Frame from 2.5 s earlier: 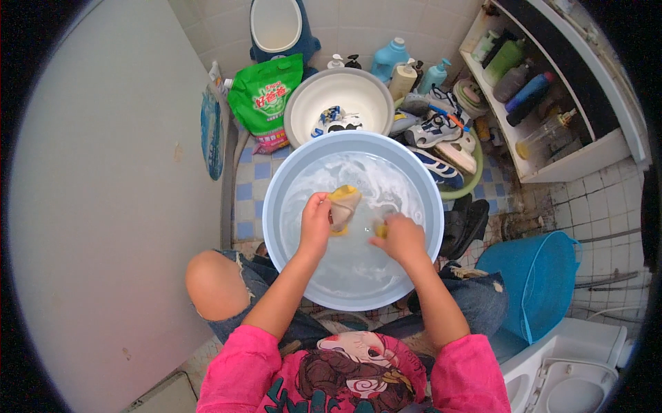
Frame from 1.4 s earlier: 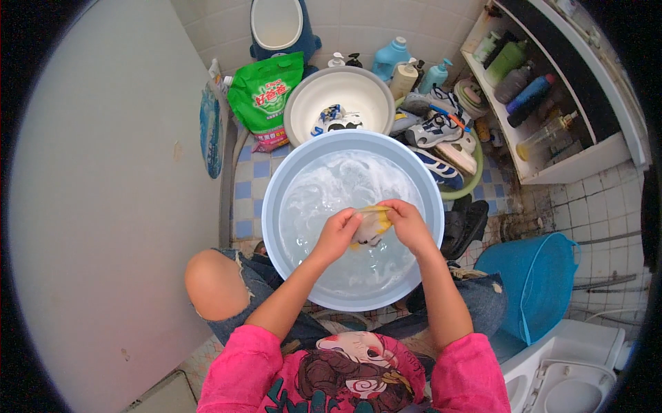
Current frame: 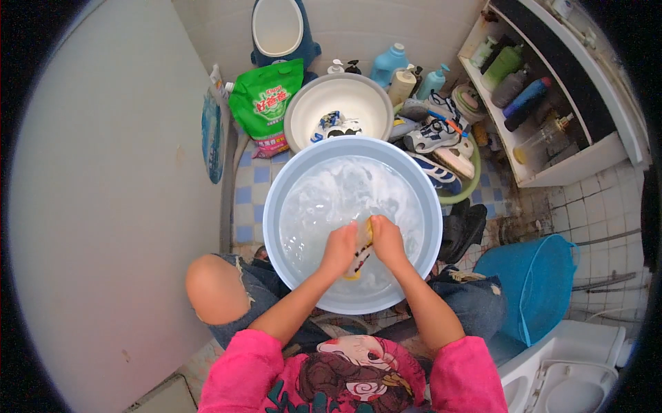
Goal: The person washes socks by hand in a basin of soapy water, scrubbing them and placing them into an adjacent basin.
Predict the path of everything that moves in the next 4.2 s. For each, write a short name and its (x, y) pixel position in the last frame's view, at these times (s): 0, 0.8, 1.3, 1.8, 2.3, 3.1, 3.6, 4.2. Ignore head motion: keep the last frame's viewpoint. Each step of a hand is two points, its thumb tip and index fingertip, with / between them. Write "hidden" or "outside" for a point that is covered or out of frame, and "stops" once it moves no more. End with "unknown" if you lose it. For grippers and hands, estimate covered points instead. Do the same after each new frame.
grey and yellow patterned sock: (362, 244) (344, 238) (354, 239) (357, 245) (342, 238) (364, 234) (361, 240) (365, 249)
left hand: (354, 224)/(354, 237) (343, 216)/(350, 223) (347, 218)/(354, 232) (352, 235)/(353, 229) (341, 215)/(351, 227) (351, 220)/(358, 232) (356, 222)/(362, 233) (359, 226)/(362, 245)
right hand: (372, 224)/(370, 222) (344, 232)/(352, 232) (360, 229)/(364, 232) (358, 237)/(366, 241) (355, 235)/(354, 236) (373, 216)/(376, 224) (361, 222)/(368, 231) (360, 223)/(369, 233)

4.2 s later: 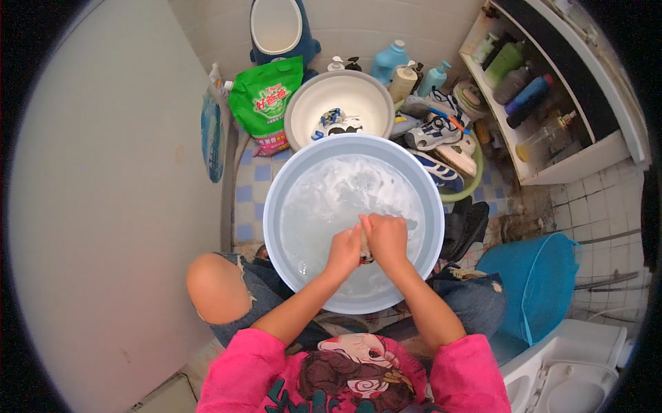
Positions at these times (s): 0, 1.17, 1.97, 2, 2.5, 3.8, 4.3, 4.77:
grey and yellow patterned sock: (365, 248) (368, 222) (366, 213) (366, 214) (357, 226) (362, 223) (352, 224) (355, 231)
left hand: (358, 225)/(361, 244) (356, 230)/(352, 208) (332, 202)/(341, 205) (333, 202)/(343, 206) (348, 206)/(352, 216) (360, 217)/(363, 215) (345, 214)/(345, 227) (349, 215)/(349, 228)
right hand: (360, 221)/(369, 232) (386, 207)/(385, 208) (390, 215)/(378, 205) (389, 216)/(377, 205) (361, 228)/(365, 228) (374, 214)/(372, 216) (353, 223)/(359, 233) (360, 223)/(362, 234)

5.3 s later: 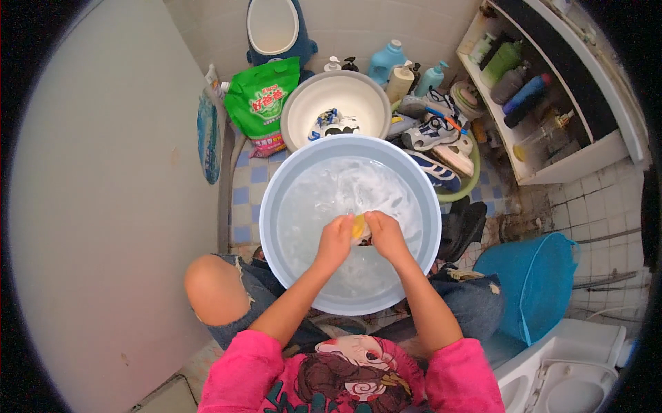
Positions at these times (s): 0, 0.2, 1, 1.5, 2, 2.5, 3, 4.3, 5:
grey and yellow patterned sock: (360, 229) (344, 228) (356, 227) (338, 234) (346, 236) (353, 237) (347, 233) (356, 228) (359, 229)
left hand: (347, 216)/(352, 228) (341, 213)/(345, 227) (335, 208)/(350, 224) (336, 216)/(343, 231) (345, 221)/(348, 235) (346, 222)/(350, 236) (339, 210)/(347, 224) (337, 215)/(343, 217) (355, 227)/(359, 220)
right hand: (370, 212)/(364, 222) (351, 226)/(352, 230) (367, 216)/(364, 222) (344, 229)/(352, 237) (349, 231)/(354, 238) (354, 225)/(358, 235) (355, 225)/(354, 222) (371, 215)/(373, 214) (376, 223)/(378, 217)

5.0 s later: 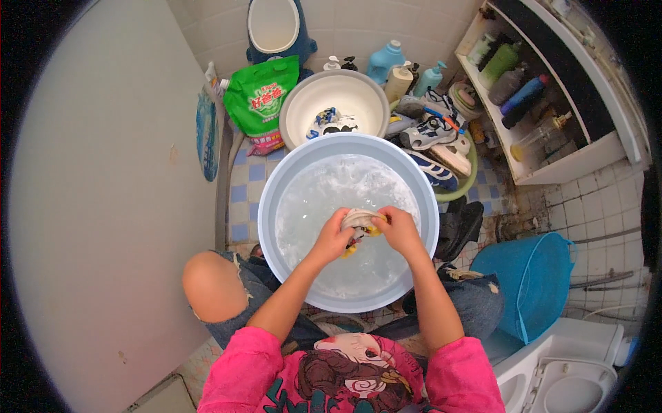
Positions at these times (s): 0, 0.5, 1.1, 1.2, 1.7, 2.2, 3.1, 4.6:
grey and yellow patterned sock: (359, 226) (340, 246) (358, 228) (346, 241) (353, 250) (367, 244) (347, 236) (356, 235)
left hand: (355, 224)/(359, 218) (338, 214)/(348, 229) (350, 211)/(352, 219) (345, 215)/(348, 223) (351, 222)/(357, 237) (356, 223)/(362, 242) (345, 216)/(351, 223) (348, 229)/(343, 223)
right hand: (376, 221)/(378, 215) (347, 226)/(356, 233) (366, 210)/(367, 225) (344, 224)/(356, 231) (355, 223)/(360, 230) (360, 218)/(366, 225) (346, 224)/(356, 233) (367, 232)/(367, 232)

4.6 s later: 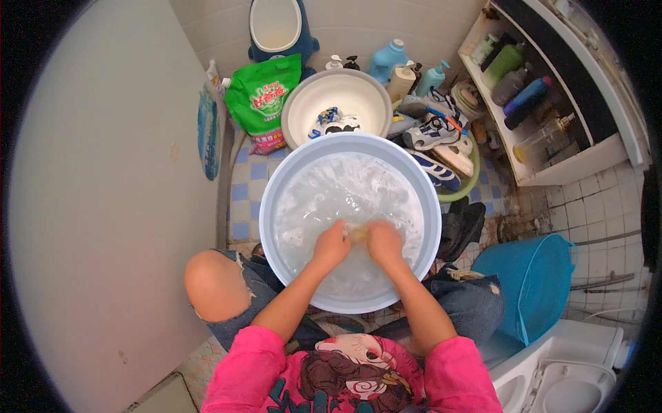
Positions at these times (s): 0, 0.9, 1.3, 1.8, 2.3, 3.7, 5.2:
grey and yellow patterned sock: (357, 235) (360, 222) (372, 220) (373, 217) (370, 217) (360, 210) (370, 219)
left hand: (349, 229)/(344, 223) (353, 218)/(353, 218) (359, 227)/(358, 221) (367, 227)/(366, 220) (358, 217)/(357, 214) (348, 208)/(349, 207) (363, 223)/(365, 216)
right hand: (368, 233)/(368, 232) (385, 207)/(383, 210) (383, 212)/(378, 204) (384, 210)/(380, 202) (383, 204)/(381, 200) (383, 203)/(379, 203) (381, 211)/(375, 202)

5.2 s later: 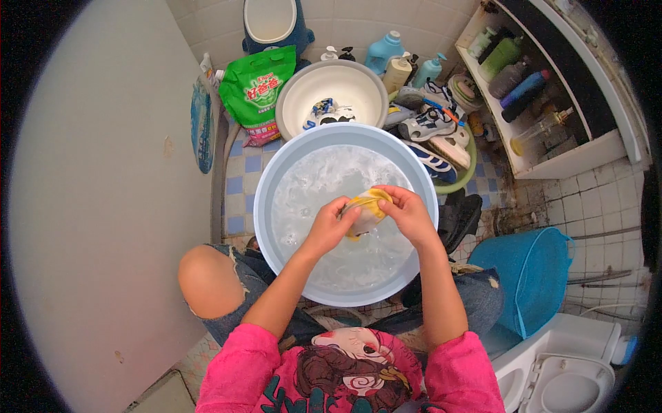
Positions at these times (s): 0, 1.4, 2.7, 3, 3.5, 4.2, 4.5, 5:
grey and yellow patterned sock: (367, 211) (350, 221) (354, 228) (363, 245) (353, 236) (356, 241) (349, 239) (354, 233)
left hand: (361, 214)/(362, 208) (345, 199)/(350, 208) (338, 201)/(348, 211) (350, 210)/(355, 223) (342, 210)/(344, 223) (348, 207)/(351, 216) stops
right hand: (379, 202)/(373, 193) (359, 208)/(362, 214) (363, 209)/(362, 216) (355, 208)/(360, 221) (354, 218)/(357, 226) (356, 208)/(359, 215) stops

